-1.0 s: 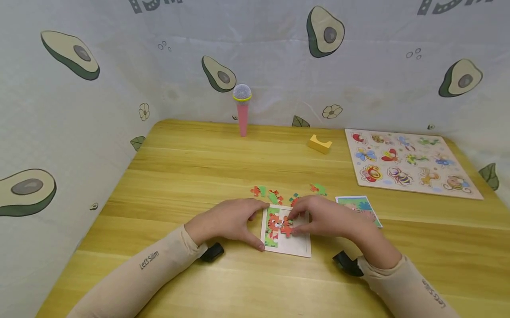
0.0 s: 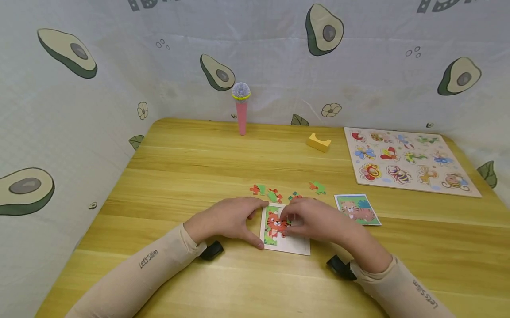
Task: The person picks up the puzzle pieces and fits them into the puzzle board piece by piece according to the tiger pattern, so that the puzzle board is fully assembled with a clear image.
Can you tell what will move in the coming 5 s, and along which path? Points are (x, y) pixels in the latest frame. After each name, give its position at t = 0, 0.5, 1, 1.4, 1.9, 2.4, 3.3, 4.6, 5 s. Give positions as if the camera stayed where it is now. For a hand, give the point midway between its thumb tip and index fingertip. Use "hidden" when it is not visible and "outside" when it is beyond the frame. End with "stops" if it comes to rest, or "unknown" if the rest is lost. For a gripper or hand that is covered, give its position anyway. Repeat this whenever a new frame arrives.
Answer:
green puzzle piece with tiger ear: (317, 187) (317, 187) (317, 187) (317, 187) (317, 187) (317, 187) (315, 187) (282, 210) (283, 211)
right hand: (291, 231) (291, 231) (292, 232) (293, 230) (316, 201) (328, 190) (328, 190) (298, 214) (296, 217)

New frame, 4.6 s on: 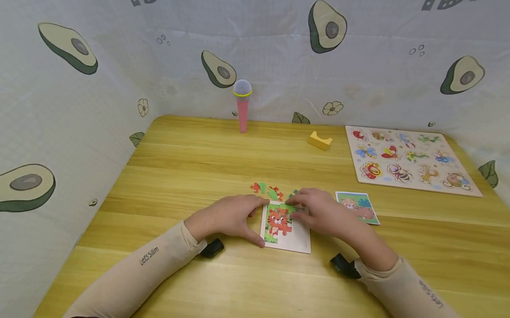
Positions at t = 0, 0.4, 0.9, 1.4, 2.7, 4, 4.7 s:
right hand: (298, 213) (297, 215) (296, 215) (294, 217) (295, 224) (307, 225) (313, 221)

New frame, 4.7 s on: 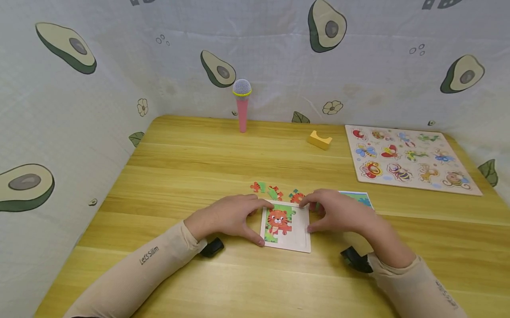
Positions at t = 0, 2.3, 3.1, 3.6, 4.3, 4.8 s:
green puzzle piece with dark leaf: hidden hidden (316, 199) (300, 210) stops
right hand: (313, 221) (332, 199) (327, 201) (312, 213) (306, 217) (305, 218)

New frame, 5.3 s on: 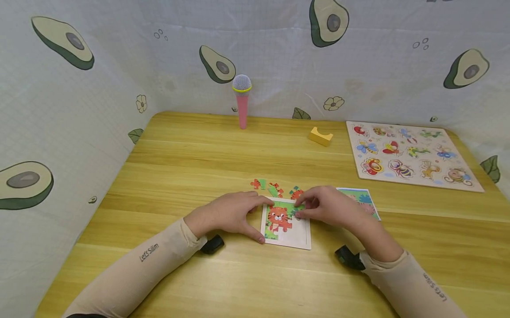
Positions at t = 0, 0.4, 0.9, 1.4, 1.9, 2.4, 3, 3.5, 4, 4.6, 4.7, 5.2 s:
orange and teal puzzle piece: (296, 193) (296, 193) (296, 193) (297, 193) (300, 194) (303, 193) (298, 212) (299, 221) stops
right hand: (305, 214) (305, 213) (309, 210) (309, 192) (312, 194) (317, 195) (312, 214) (312, 225) (311, 226) (307, 226) stops

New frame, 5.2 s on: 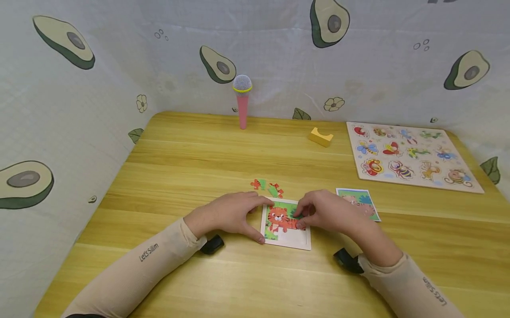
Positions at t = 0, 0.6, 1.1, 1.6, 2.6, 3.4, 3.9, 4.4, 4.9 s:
orange and light green corner puzzle piece: (259, 184) (259, 184) (259, 184) (256, 192) (254, 198) (254, 200) (273, 221) (294, 233) (299, 235)
left hand: (279, 225) (280, 224) (264, 190) (264, 194) (265, 203) (265, 204) (284, 226) (304, 232) (308, 239)
right hand: (305, 225) (305, 223) (305, 223) (305, 223) (308, 219) (309, 218) stops

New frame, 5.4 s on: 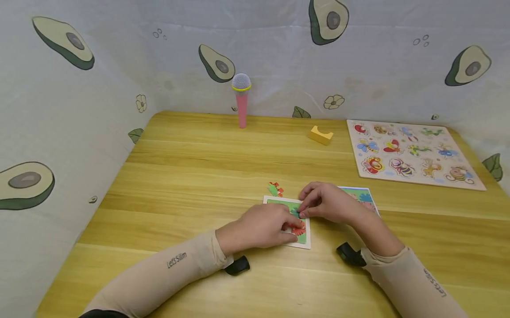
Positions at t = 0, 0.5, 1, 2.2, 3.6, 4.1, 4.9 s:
left hand: (309, 238) (310, 237) (311, 240) (311, 242) (282, 188) (281, 190) (275, 189)

